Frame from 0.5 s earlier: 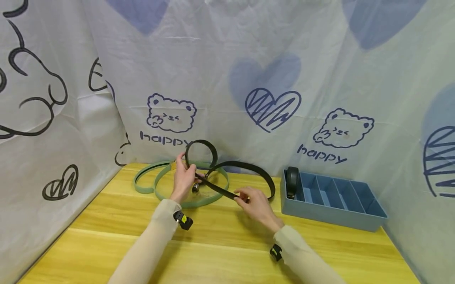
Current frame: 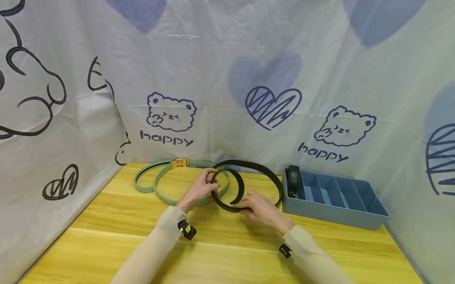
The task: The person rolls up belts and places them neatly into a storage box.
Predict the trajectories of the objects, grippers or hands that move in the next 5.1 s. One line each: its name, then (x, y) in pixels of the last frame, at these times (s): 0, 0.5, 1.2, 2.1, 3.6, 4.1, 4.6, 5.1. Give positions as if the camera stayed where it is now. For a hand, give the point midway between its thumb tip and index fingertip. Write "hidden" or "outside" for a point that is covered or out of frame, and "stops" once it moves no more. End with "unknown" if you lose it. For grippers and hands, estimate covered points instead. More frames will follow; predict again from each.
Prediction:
black belt with silver buckle: (242, 186) (240, 199) (239, 199) (236, 200) stops
left hand: (218, 176) (221, 200) (243, 213) (224, 216) (220, 221) (209, 218) (207, 223) (214, 227)
right hand: (236, 207) (248, 220) (246, 225) (247, 215) (240, 222) (242, 217) (240, 213) (236, 210)

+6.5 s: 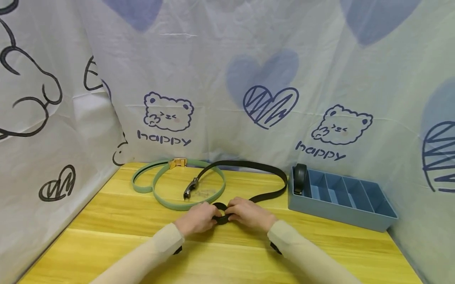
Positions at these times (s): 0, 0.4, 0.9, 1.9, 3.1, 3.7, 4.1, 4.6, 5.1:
right hand: (225, 213) (228, 211) (228, 212) (228, 214) (233, 212) stops

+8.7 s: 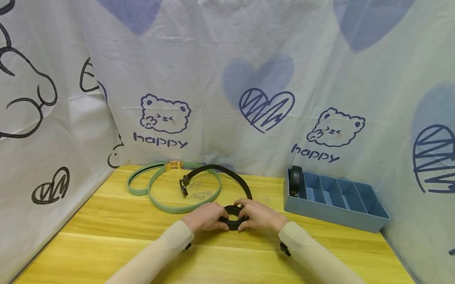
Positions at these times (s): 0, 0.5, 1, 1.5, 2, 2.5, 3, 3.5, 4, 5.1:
left hand: (227, 223) (228, 222) (229, 222) (228, 223) (231, 223) (234, 219) (233, 219) (230, 221) (231, 221) (195, 190)

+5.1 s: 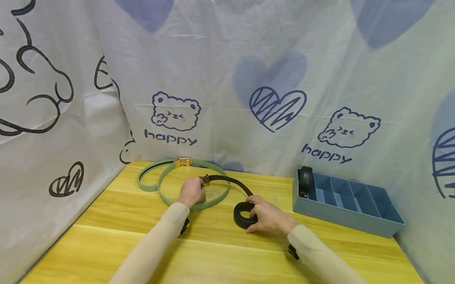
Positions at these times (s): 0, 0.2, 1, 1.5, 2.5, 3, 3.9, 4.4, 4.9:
left hand: (204, 188) (216, 184) (227, 191) (245, 213) (243, 222) stops

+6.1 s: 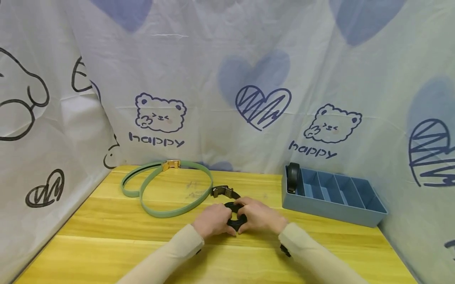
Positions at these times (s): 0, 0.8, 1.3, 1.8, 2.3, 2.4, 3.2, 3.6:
left hand: (231, 224) (230, 224) (229, 225) (224, 211) (231, 192) (232, 195) (230, 210) (229, 221)
right hand: (236, 221) (235, 223) (234, 224) (235, 225) (231, 221) (230, 219) (231, 213) (231, 208)

